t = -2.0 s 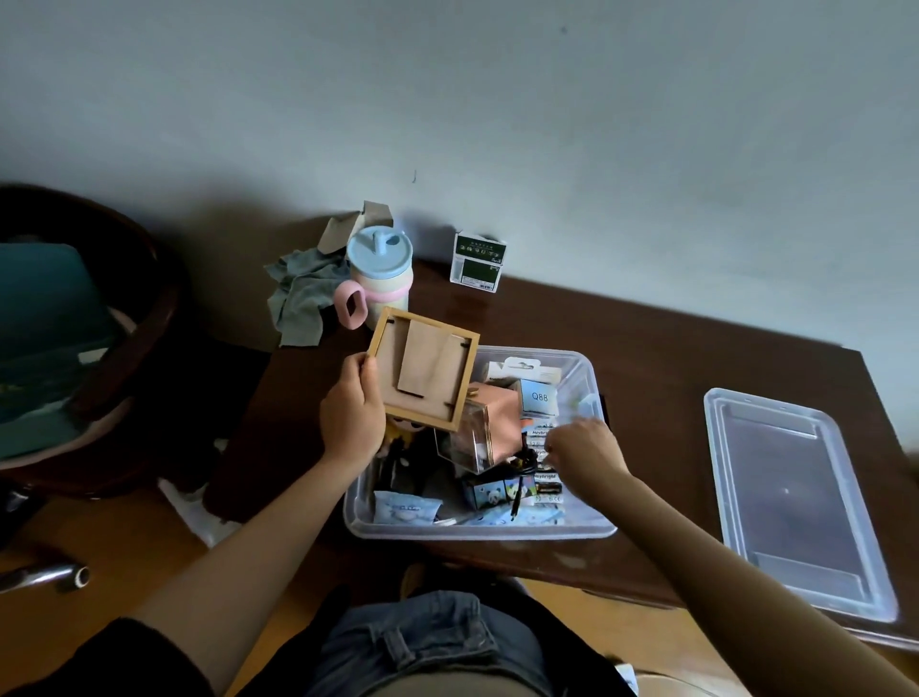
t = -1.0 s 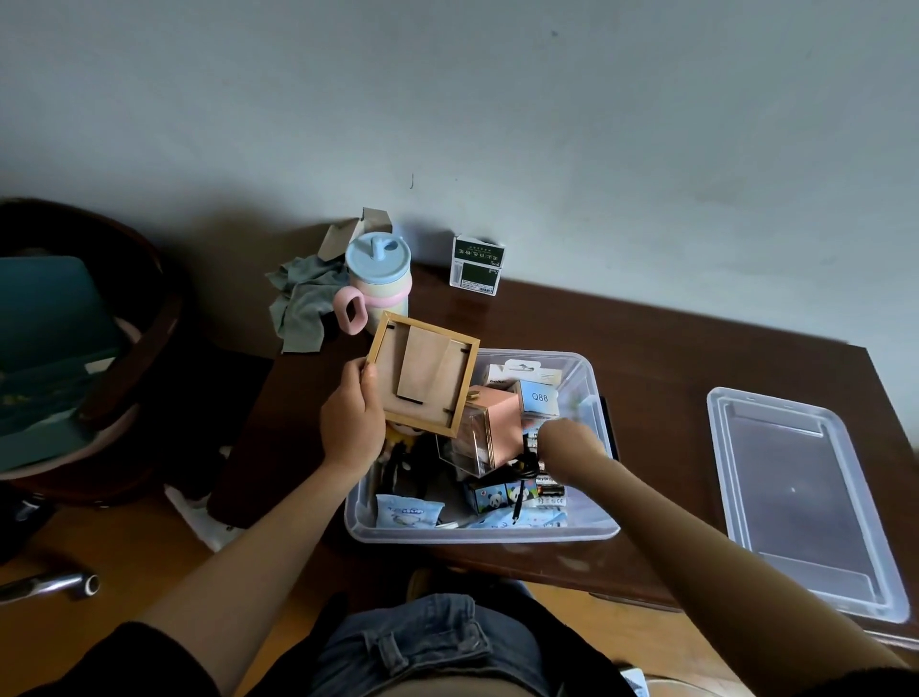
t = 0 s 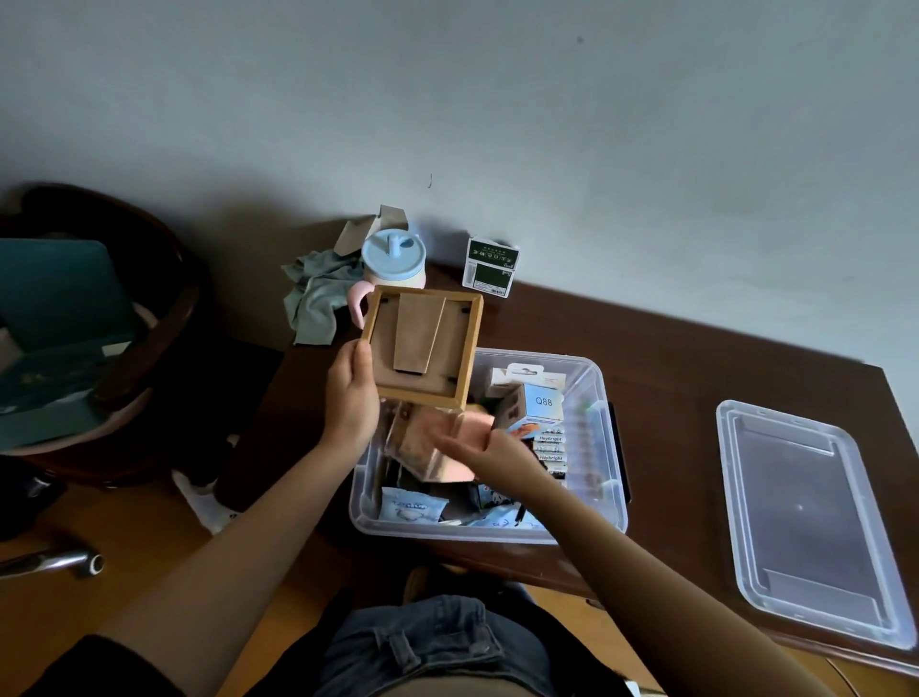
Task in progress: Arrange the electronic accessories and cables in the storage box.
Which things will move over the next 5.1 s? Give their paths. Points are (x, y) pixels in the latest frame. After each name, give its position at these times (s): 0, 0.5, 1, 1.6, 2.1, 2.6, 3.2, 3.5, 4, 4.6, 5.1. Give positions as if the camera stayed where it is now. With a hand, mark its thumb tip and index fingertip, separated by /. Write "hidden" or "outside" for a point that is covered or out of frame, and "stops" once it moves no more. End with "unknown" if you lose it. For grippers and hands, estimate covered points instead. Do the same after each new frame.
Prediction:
wooden photo frame: (421, 346) (434, 368) (432, 363) (434, 365) (433, 417) (455, 447) (469, 449) (467, 449) (479, 445) (474, 445) (445, 379)
pink box with clear lid: (438, 443) (428, 471) stops
panda print box: (500, 494) (500, 494) (501, 473) (503, 481) stops
left hand: (360, 343)/(378, 349) (376, 355)/(388, 363) (375, 352)/(385, 360) (377, 352)/(388, 359) (401, 355)/(378, 393) (453, 399)/(455, 401) (486, 383)/(469, 367) (500, 376)/(481, 375) (511, 396)/(489, 412) (502, 400)/(451, 408) (424, 324)/(392, 368)
right hand: (430, 441)/(466, 472) (502, 499)/(506, 457) (490, 498)/(495, 452) (449, 448)/(455, 454) (536, 420)/(519, 430) (500, 415)/(528, 387) (499, 419)/(536, 410) (502, 426)/(499, 437) (520, 421)/(515, 443) (533, 476)/(519, 480) (533, 461)/(523, 463)

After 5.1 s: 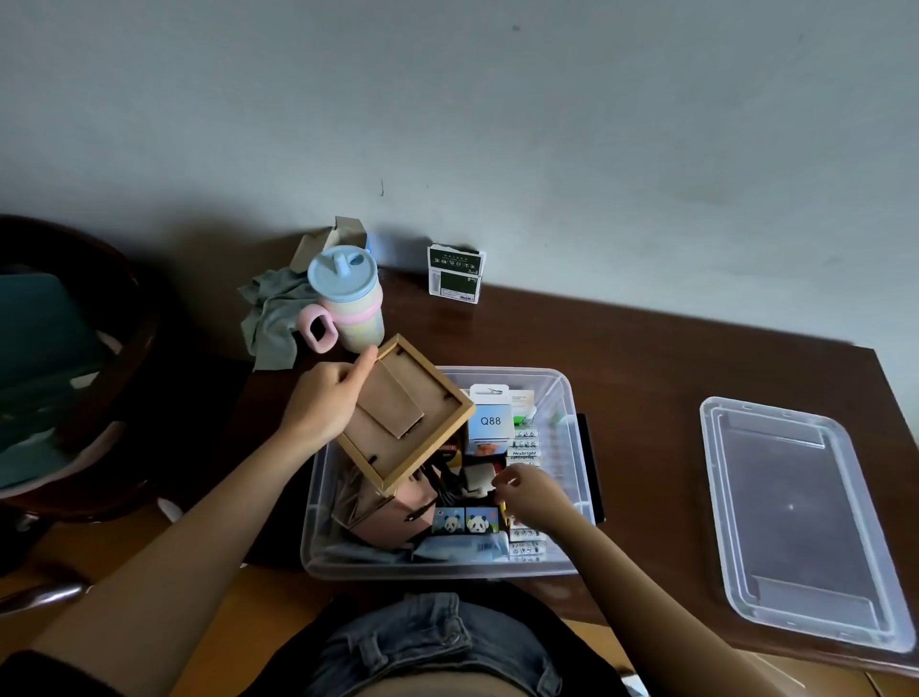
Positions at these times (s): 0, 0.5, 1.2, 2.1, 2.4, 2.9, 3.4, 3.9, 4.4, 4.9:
wooden photo frame: (393, 412) (374, 482) (384, 513) stops
small gray handheld fan: (480, 479) (480, 478) (477, 478) (510, 469) (523, 468) (493, 467) (487, 471) (491, 472) (492, 471) (501, 472)
small yellow pack: (501, 505) (501, 505) (501, 505) (501, 505) (501, 505) (503, 502) (504, 500) (507, 507) (512, 520) (513, 521)
left hand: (373, 350)/(341, 401) (389, 390)/(338, 433) (424, 414)/(391, 438) (447, 414)/(436, 439) (481, 454)/(486, 462) (471, 444)/(475, 452) (492, 473)/(472, 458) (494, 477)/(475, 453) (484, 472)/(477, 447) (499, 470)/(490, 446)
right hand: (504, 482)/(495, 483) (497, 489)/(489, 461) (484, 490)/(493, 471) (505, 477)/(514, 451) (516, 467)/(532, 454) (484, 471)/(499, 459) (521, 504)/(517, 509) (512, 508)/(527, 507) (513, 516)/(529, 521) (519, 506)/(537, 516)

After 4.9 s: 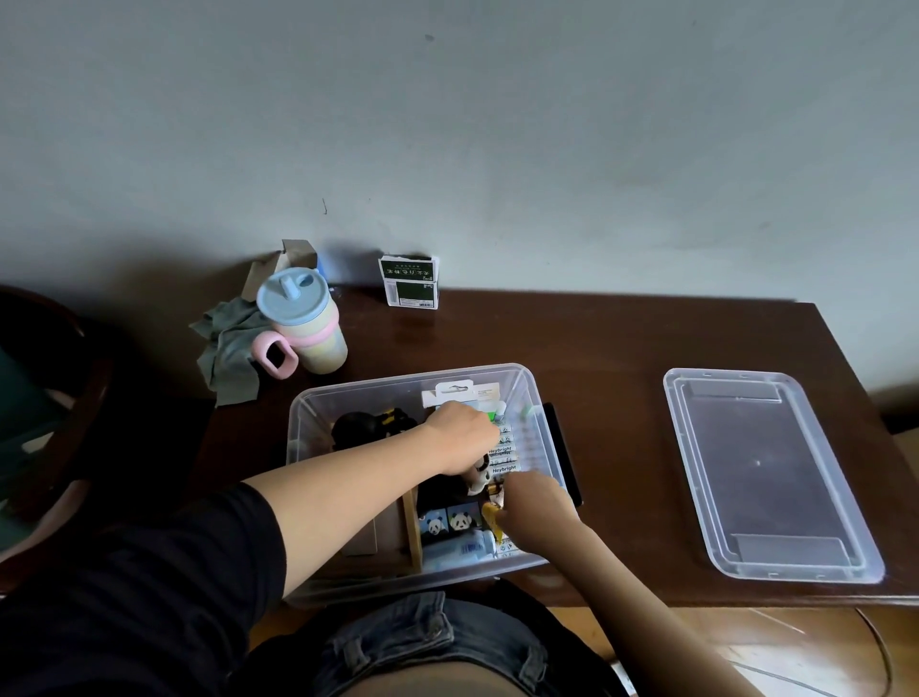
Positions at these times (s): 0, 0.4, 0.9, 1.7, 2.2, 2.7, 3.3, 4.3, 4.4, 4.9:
wooden photo frame: (366, 537) (366, 537) (366, 537) (366, 537) (351, 526) (361, 485) (373, 442) (340, 425) (335, 420) (336, 443)
small gray handheld fan: (477, 471) (472, 470) (467, 480) (450, 473) stops
light blue wipes packet: (458, 550) (458, 550) (458, 550) (458, 550) (458, 550) (458, 550) (444, 546) (456, 524) (459, 512) hidden
small yellow pack: (492, 517) (513, 445) (490, 447) hidden hidden hidden hidden hidden hidden hidden
left hand: (474, 469)/(463, 447) (460, 476)/(442, 456) (486, 460)/(496, 420) (358, 426)/(371, 423) (409, 505)/(410, 487) (389, 429)/(392, 424) (370, 383)/(375, 381) (309, 377)/(321, 380) (298, 373)/(311, 372) (307, 384)/(325, 386)
right hand: (498, 502)/(514, 509) (527, 456)/(524, 458) (518, 430)/(520, 449) (512, 469)/(502, 470) (518, 475)/(511, 483) (457, 461)/(453, 484) (464, 536)/(466, 498) (470, 489)/(469, 500) (474, 481)/(475, 489) (418, 451)/(431, 464)

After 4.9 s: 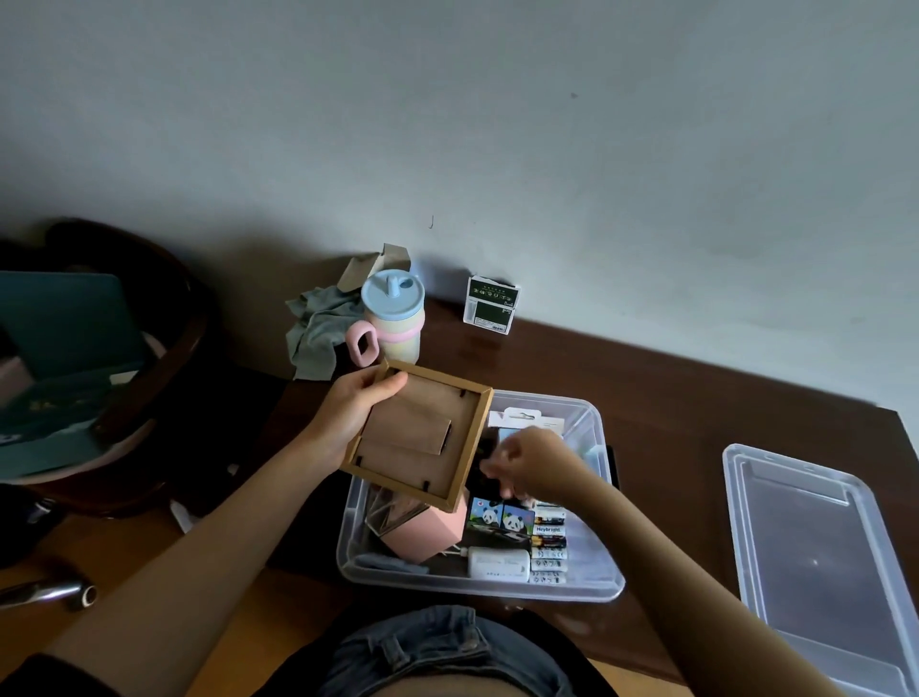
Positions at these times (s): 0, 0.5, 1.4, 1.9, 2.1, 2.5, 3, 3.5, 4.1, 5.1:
wooden photo frame: (416, 434) (424, 450) (410, 417) (407, 444) (445, 480) (484, 517) (507, 549) (504, 566) stops
white power bank with loop strap: (498, 565) (497, 565) (514, 515) (500, 423) (490, 431) (472, 446) (451, 464) (459, 468) stops
left hand: (403, 375)/(414, 381) (416, 393)/(426, 398) (386, 363)/(395, 361) (390, 383)/(405, 378) (444, 421)/(456, 406) (526, 493)/(535, 460) (557, 518)/(571, 485) (524, 560)/(507, 562) (504, 570)/(493, 557) (501, 568)/(518, 550)
right hand: (483, 461)/(491, 477) (501, 570)/(502, 542) (514, 484)/(503, 497) (511, 401)/(509, 417) (477, 443)/(459, 445) (495, 442)/(474, 467) (492, 428)/(474, 471) (495, 448)/(478, 478) (538, 547)/(541, 567) (549, 534)/(551, 553)

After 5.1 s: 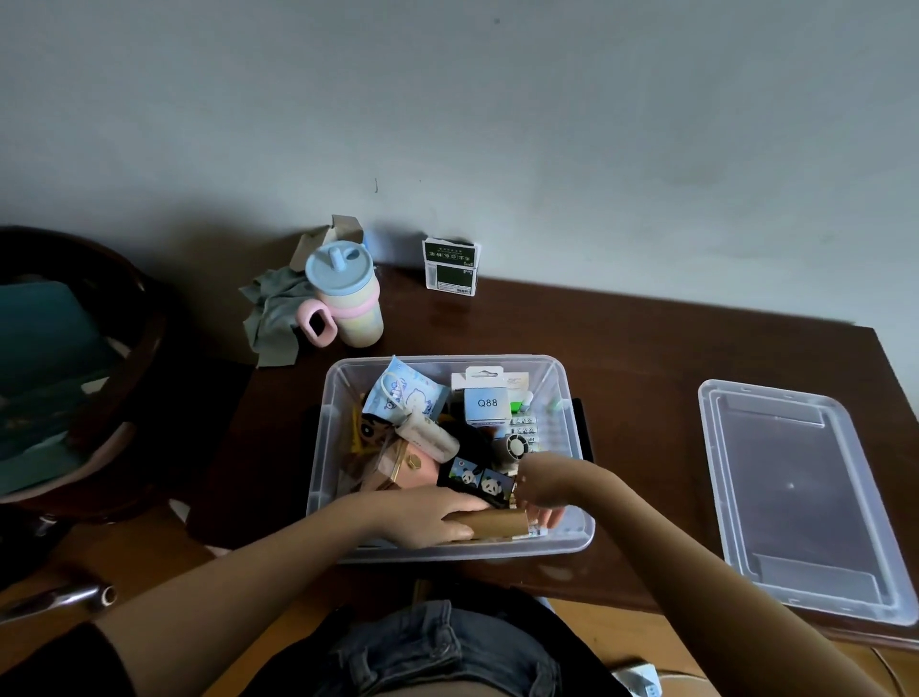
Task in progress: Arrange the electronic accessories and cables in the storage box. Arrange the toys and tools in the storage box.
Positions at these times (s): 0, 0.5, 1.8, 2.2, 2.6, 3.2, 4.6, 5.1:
white power bank with loop strap: (428, 437) (434, 442) (443, 411) (431, 431) (445, 455) (439, 440) stops
light blue wipes packet: (405, 394) (405, 394) (405, 394) (405, 394) (405, 394) (403, 401) (344, 386) (343, 406)
left hand: (471, 530)/(491, 509) (428, 446)/(438, 449) (455, 416)/(453, 393) (429, 446)/(439, 403) (444, 461)/(446, 424) (376, 386)/(375, 394) (343, 403)/(347, 404) (425, 498)/(427, 447)
right hand: (521, 491)/(526, 508) (491, 443)/(495, 450) (469, 424)/(477, 418) (499, 446)/(490, 464) (510, 409)/(481, 411) (472, 382)/(452, 378) (447, 386)/(428, 395) (510, 407)/(511, 423)

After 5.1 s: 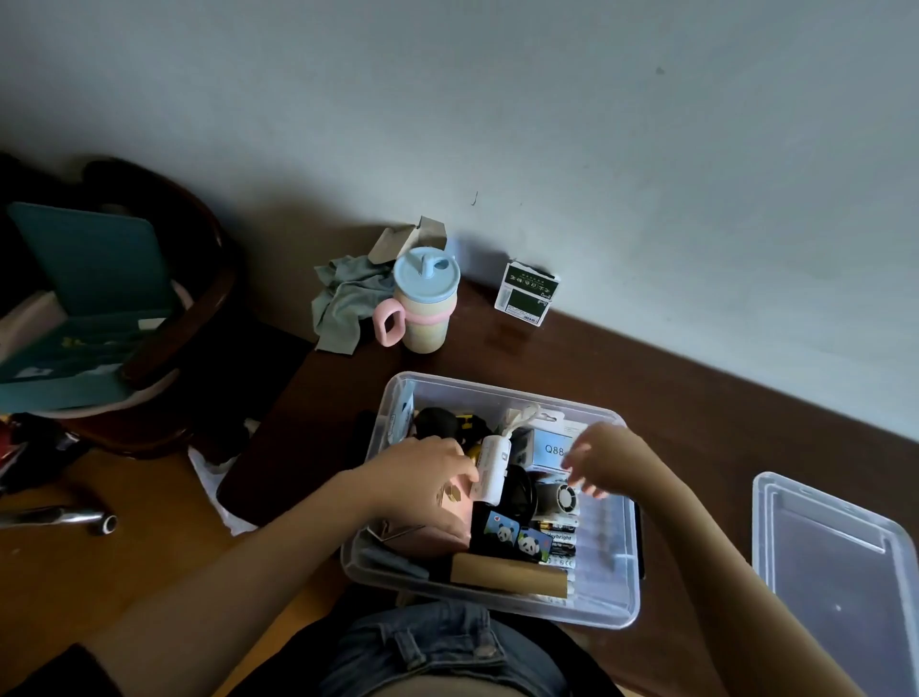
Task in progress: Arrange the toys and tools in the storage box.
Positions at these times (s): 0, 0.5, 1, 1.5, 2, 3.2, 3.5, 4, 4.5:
white power bank with loop strap: (491, 469) (491, 481) (495, 474) (529, 458) (562, 480) (602, 504) (575, 516) (545, 525) (542, 519)
small gray handheld fan: (557, 499) (531, 489) (543, 489) (540, 496) hidden (541, 489) stops
left hand: (471, 533)/(478, 478) (505, 470)/(481, 434) (501, 466)/(493, 466) (534, 452)/(531, 433) (572, 492)/(583, 470) (553, 496)/(530, 471) (547, 508)/(535, 460) (502, 510)/(498, 496) (532, 536)/(502, 506)
right hand: (570, 457)/(567, 474) (541, 509)/(551, 496) (534, 501)/(542, 497) (525, 508)/(554, 502) (535, 500)/(548, 483) (580, 498)/(612, 524) (554, 506)/(570, 502) (536, 527)/(544, 517) (550, 529)/(555, 524)

